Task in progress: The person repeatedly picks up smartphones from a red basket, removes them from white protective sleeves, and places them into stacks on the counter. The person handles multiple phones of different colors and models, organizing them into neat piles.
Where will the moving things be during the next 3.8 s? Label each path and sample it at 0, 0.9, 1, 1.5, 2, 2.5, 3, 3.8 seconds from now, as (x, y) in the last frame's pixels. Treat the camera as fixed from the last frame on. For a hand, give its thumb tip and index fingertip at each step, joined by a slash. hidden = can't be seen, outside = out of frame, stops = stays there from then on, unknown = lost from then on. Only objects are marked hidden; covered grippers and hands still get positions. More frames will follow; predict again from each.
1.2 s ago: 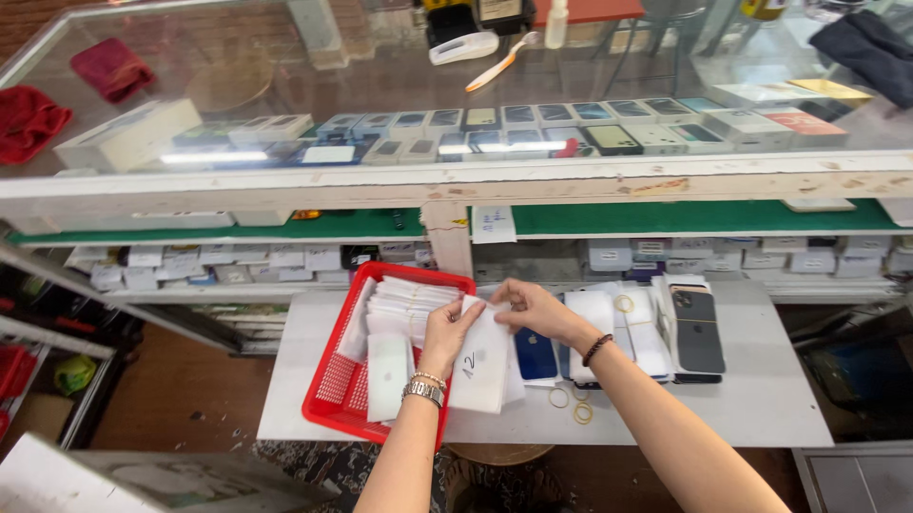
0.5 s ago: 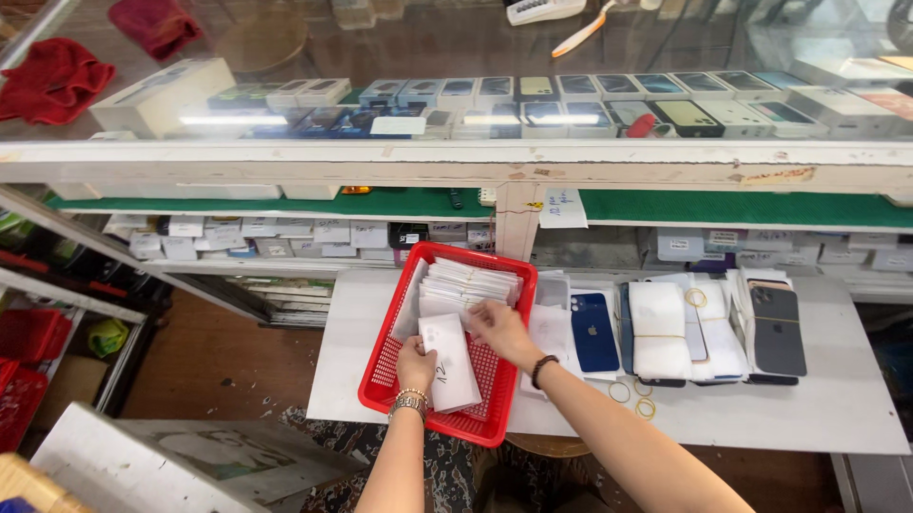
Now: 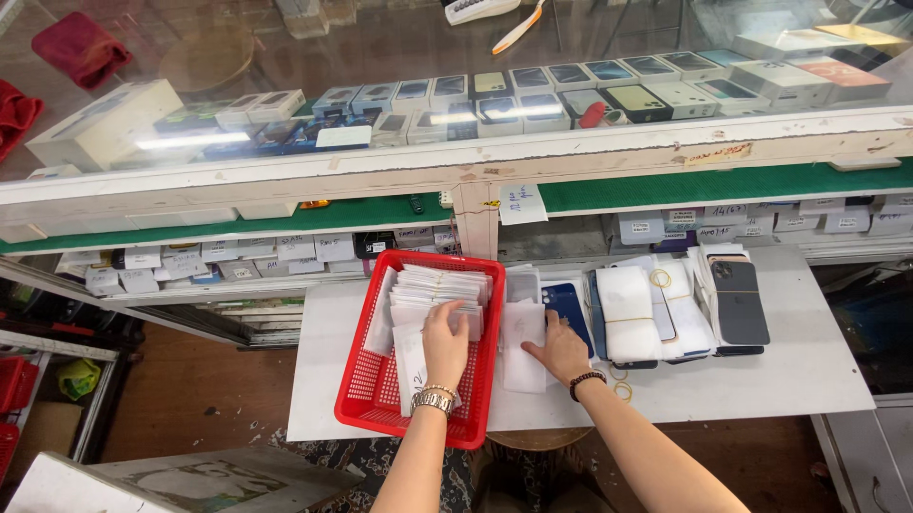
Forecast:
white protective sleeve: (524, 346) (542, 343) (539, 341) (558, 323) (522, 328) (506, 321) (567, 332) (570, 347)
blue iPhone: (566, 315) (566, 315) (566, 315) (566, 315) (566, 315) (576, 317) (628, 248) (600, 265)
left hand: (463, 315)/(461, 303) (560, 310)/(556, 311) (557, 309)/(553, 309) (479, 291)/(530, 296) (532, 308)/(529, 303) (505, 287)/(509, 293) (594, 314)/(586, 314) (592, 310)/(595, 318)
right hand: (523, 344)/(549, 311) (590, 309)/(584, 309) (590, 311)/(587, 310) (582, 304)/(576, 298) (561, 327)/(588, 293) (579, 311)/(595, 296) (645, 260)/(645, 247) (629, 279)/(623, 250)

